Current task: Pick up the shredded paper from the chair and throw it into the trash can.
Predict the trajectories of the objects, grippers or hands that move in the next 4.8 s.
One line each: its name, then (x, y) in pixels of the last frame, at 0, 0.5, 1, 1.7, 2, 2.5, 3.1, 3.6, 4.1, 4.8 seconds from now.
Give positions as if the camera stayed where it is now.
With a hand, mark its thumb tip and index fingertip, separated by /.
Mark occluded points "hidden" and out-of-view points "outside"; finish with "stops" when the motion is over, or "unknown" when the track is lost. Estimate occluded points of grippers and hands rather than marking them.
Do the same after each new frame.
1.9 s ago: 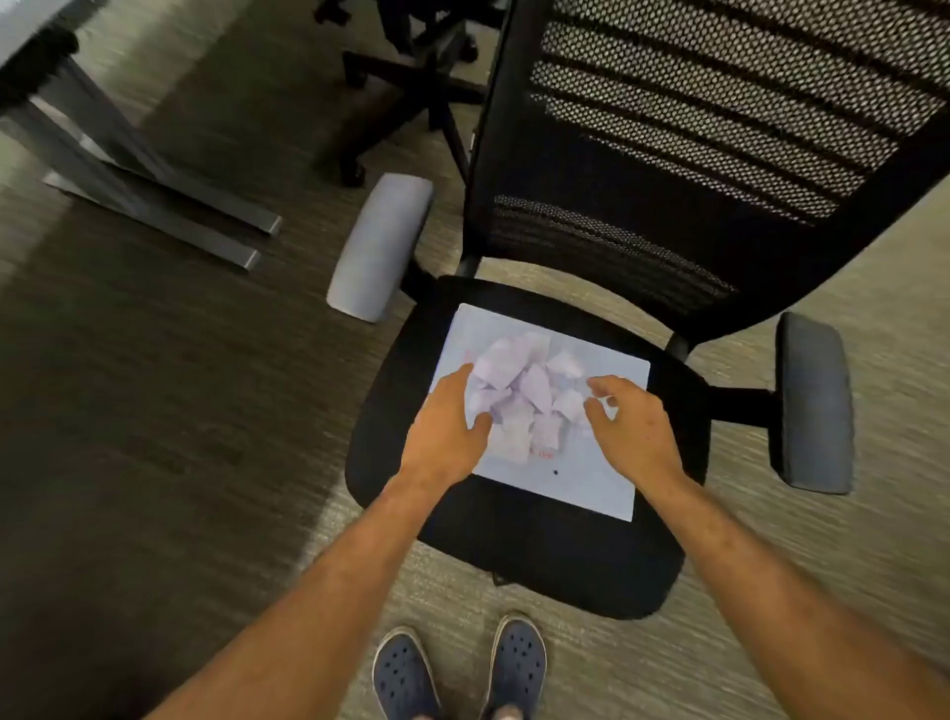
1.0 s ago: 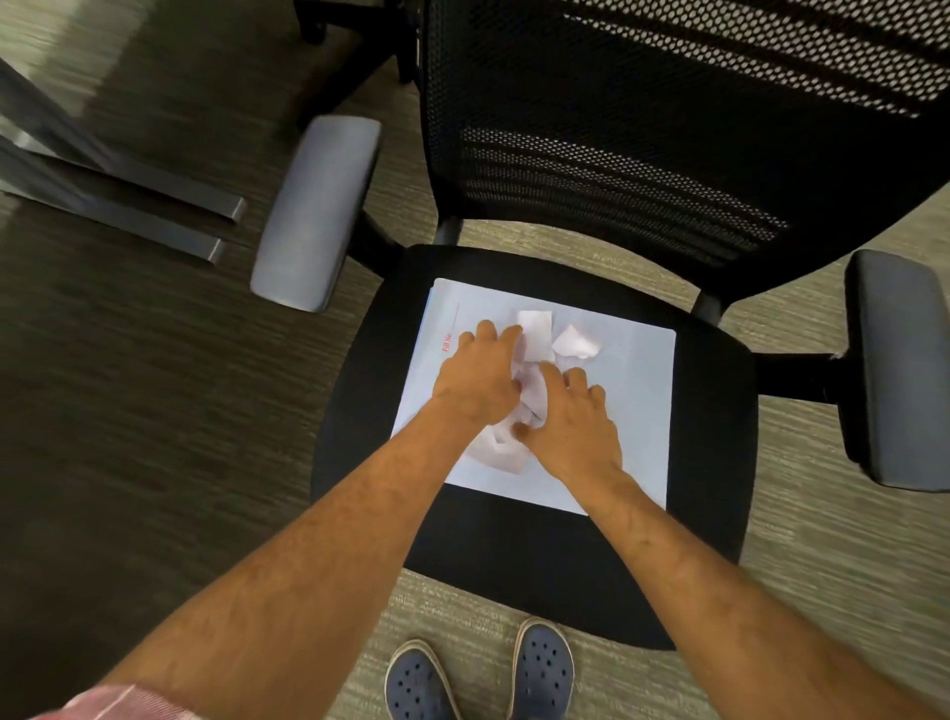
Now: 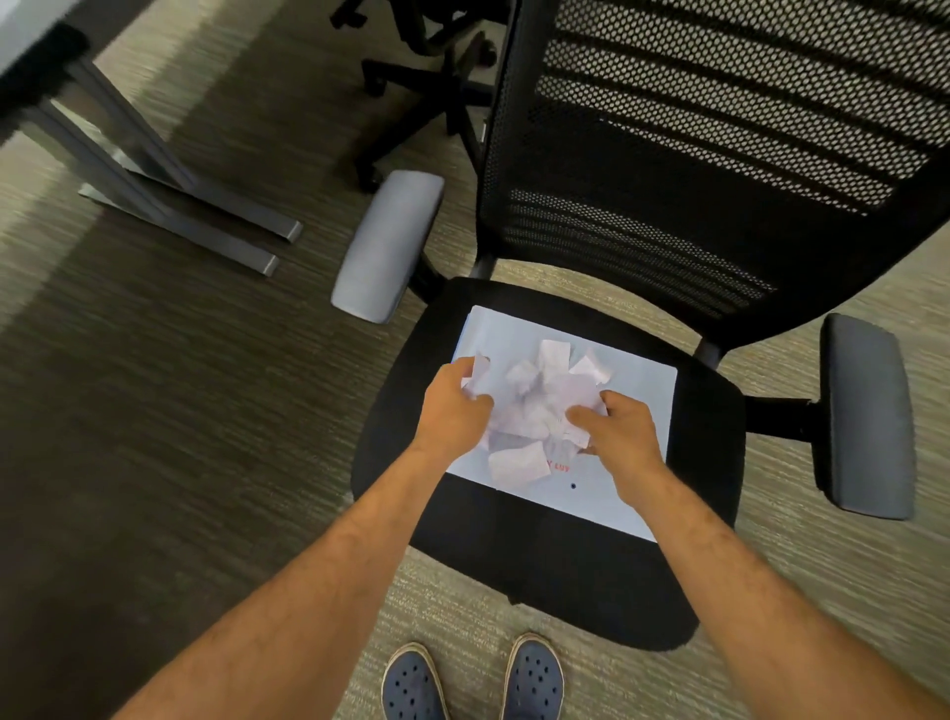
small bunch of torn paper: (477, 376) (364, 422) outside outside outside hidden hidden hidden hidden hidden
bunch of torn paper: (576, 408) (482, 445) outside outside outside hidden hidden hidden hidden hidden
small bunch of torn paper: (518, 462) (518, 462) (518, 462) (518, 462) (518, 462) (518, 462) (518, 462) (518, 462) (531, 459) (507, 437)
bunch of torn paper: (539, 379) (539, 379) (539, 379) (539, 379) (539, 379) (539, 379) (539, 379) (539, 379) (532, 394) (527, 407)
left hand: (482, 394)/(477, 359) (374, 446)/(385, 434) outside outside outside outside (158, 635)/(168, 591) (525, 483)/(484, 418) (529, 460)/(511, 409) (509, 442)/(498, 407)
right hand: (571, 407)/(576, 400) (464, 439)/(482, 416) outside outside outside outside (266, 608)/(259, 581) (567, 439)/(571, 405) (515, 430)/(513, 373) (518, 429)/(513, 376)

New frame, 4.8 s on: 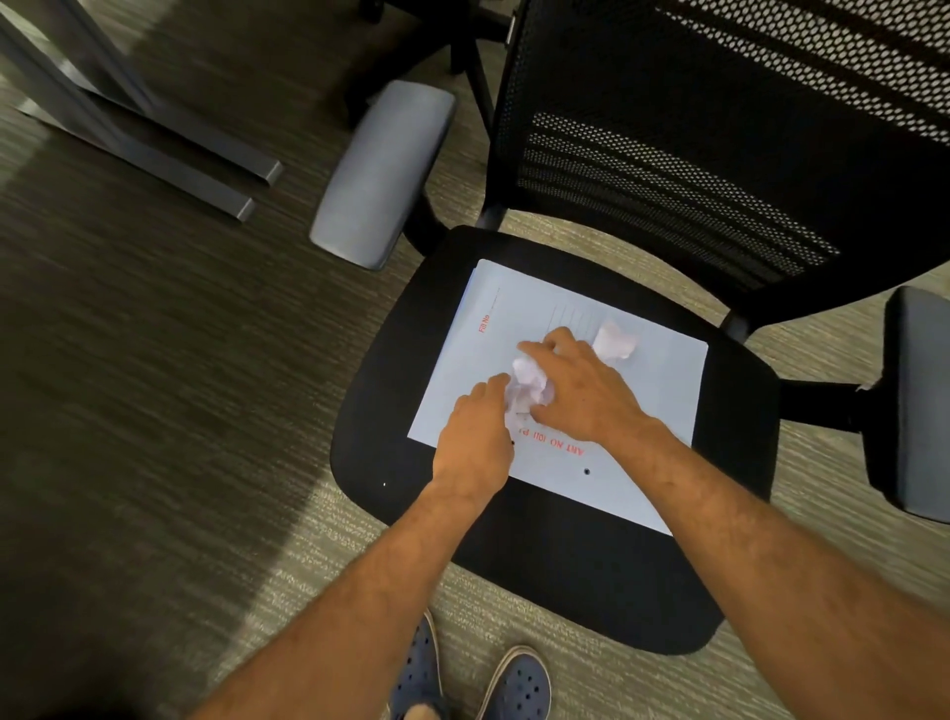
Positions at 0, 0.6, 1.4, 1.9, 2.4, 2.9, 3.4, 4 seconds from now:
small bunch of torn paper: (514, 413) (514, 421) (378, 475) outside outside outside hidden hidden
bunch of torn paper: (533, 380) (527, 401) (495, 435) outside outside outside hidden hidden
left hand: (518, 419)/(506, 379) (519, 424)/(510, 386) (338, 516)/(363, 442) outside outside outside outside (456, 493)/(425, 413)
right hand: (528, 404)/(524, 344) (521, 411)/(518, 374) (459, 448)/(470, 419) outside outside outside outside (521, 454)/(527, 397)

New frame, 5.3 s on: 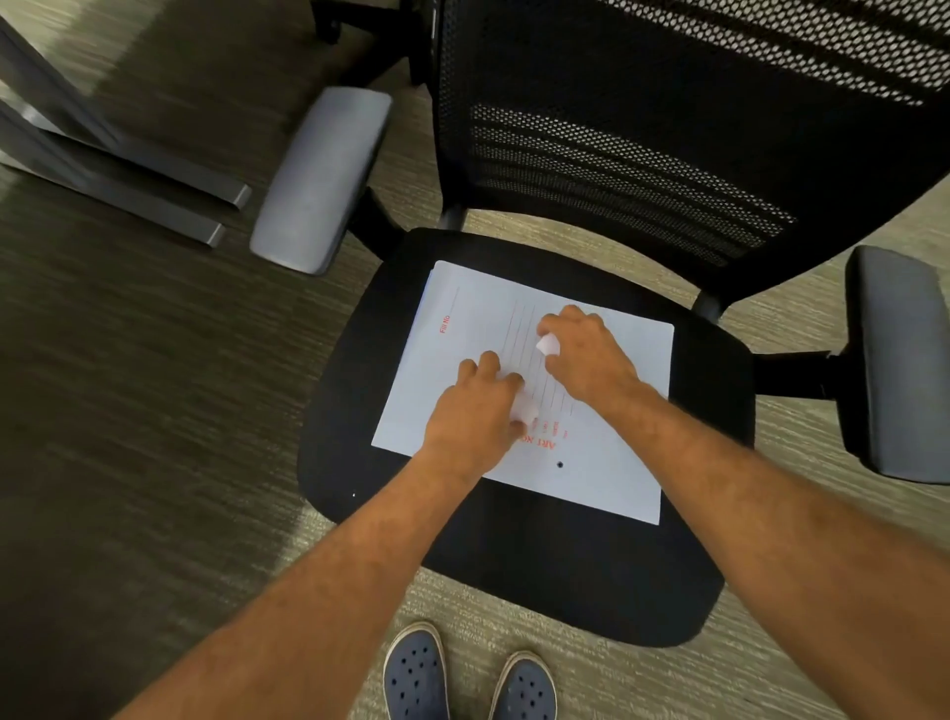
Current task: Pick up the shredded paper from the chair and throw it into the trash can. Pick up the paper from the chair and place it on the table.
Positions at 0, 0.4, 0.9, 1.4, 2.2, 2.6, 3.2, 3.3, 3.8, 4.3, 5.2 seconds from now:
pale blue paper folder with red print: (531, 386) (531, 386) (531, 386) (531, 386) (531, 386) (531, 386) (531, 386) (531, 386) (531, 386) (537, 392) (572, 367)
white paper scrap: (521, 405) (465, 446) outside outside outside hidden hidden hidden hidden hidden hidden
white paper scrap: (549, 344) (522, 388) outside outside outside hidden hidden hidden hidden hidden hidden
left hand: (531, 417)/(521, 375) (490, 452)/(468, 403) outside outside outside outside (352, 530)/(322, 436) (390, 493)/(369, 410) (429, 429)/(409, 372) (413, 426)/(399, 359) (293, 379)/(320, 311)
right hand: (551, 355)/(543, 329) (517, 400)/(506, 362) outside outside outside outside (471, 518)/(489, 414) (532, 495)/(552, 406) (617, 462)/(650, 419) (624, 469)/(665, 433) (784, 505)/(813, 472)

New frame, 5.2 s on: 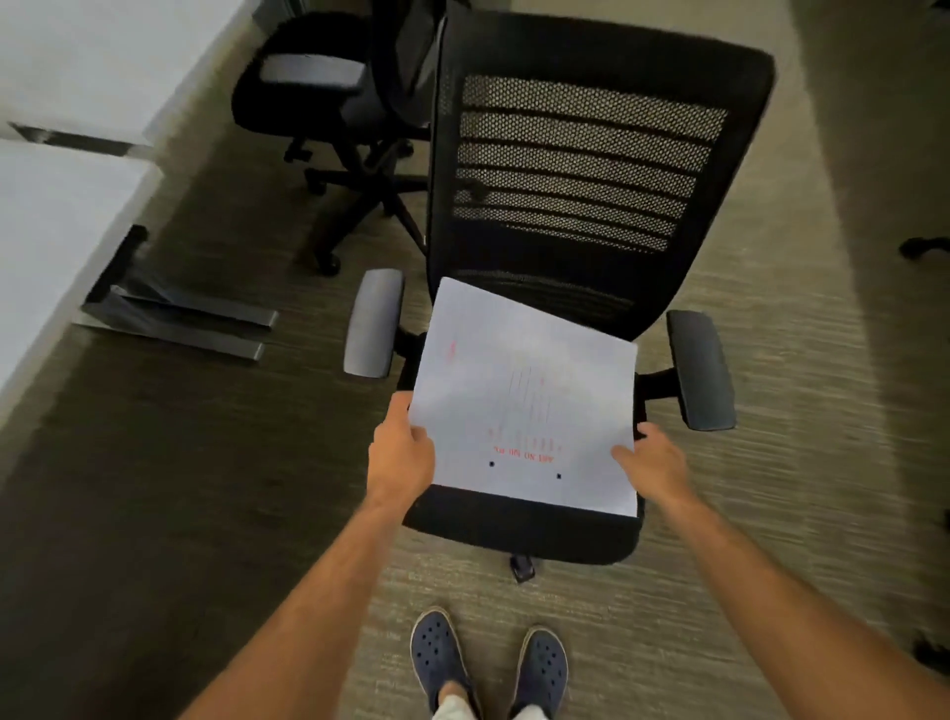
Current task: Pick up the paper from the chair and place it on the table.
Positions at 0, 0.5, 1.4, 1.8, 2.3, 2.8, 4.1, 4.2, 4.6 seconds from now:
pale blue paper folder with red print: (524, 404) (431, 501) outside outside outside outside outside stops
left hand: (415, 427)/(419, 400) (52, 510)/(126, 436) unknown
right hand: (618, 446)/(635, 431) (495, 349)/(505, 283) unknown

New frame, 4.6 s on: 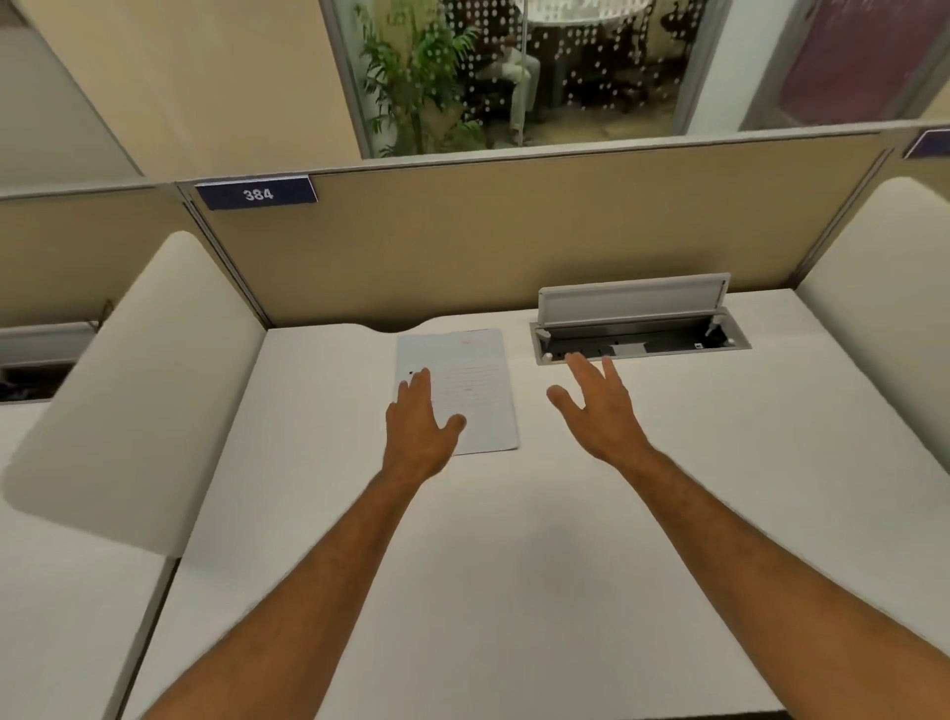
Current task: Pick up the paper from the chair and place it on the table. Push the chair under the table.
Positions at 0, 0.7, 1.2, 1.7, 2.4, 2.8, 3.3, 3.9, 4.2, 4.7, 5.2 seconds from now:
left hand: (463, 416)/(429, 375) outside/(558, 684) unknown
right hand: (552, 385)/(573, 354) outside unknown

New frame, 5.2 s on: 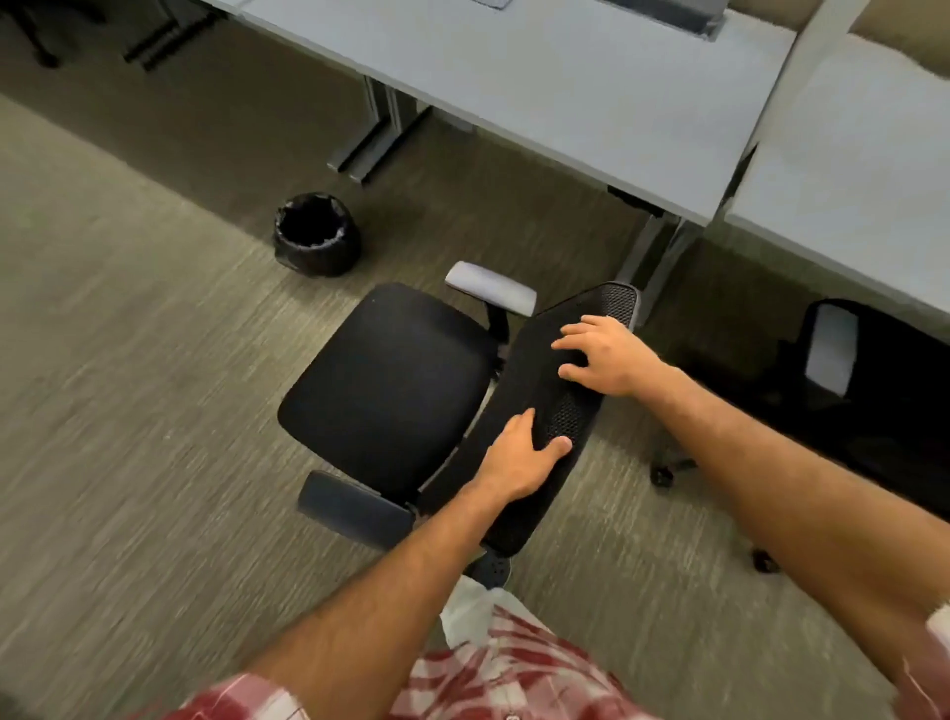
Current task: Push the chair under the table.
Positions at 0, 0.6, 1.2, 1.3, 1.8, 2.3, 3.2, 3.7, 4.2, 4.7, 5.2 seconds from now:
black mesh office chair: (460, 408) (461, 405) (443, 387) (435, 384) (400, 377) (376, 335) (397, 290) (424, 254) (455, 220) (468, 199) (481, 199)
left hand: (567, 436)/(527, 407) (560, 473)/(501, 462) (517, 461)/(463, 441) (492, 468)/(442, 443) (321, 450)/(308, 419) (258, 358)/(265, 340) (229, 249)/(253, 236) (282, 174)/(302, 172) (347, 111)/(359, 113) (391, 53)/(396, 70) (417, 43)/(420, 58)
right hand: (562, 370)/(556, 348) (581, 364)/(569, 347) (568, 352)/(567, 349) (553, 363)/(553, 356) (443, 398)/(461, 387) (388, 343)/(419, 347) (341, 288)/(372, 302) (376, 215)/(404, 239) (432, 150)/(455, 172) (461, 94)/(481, 124) (488, 72)/(505, 103)

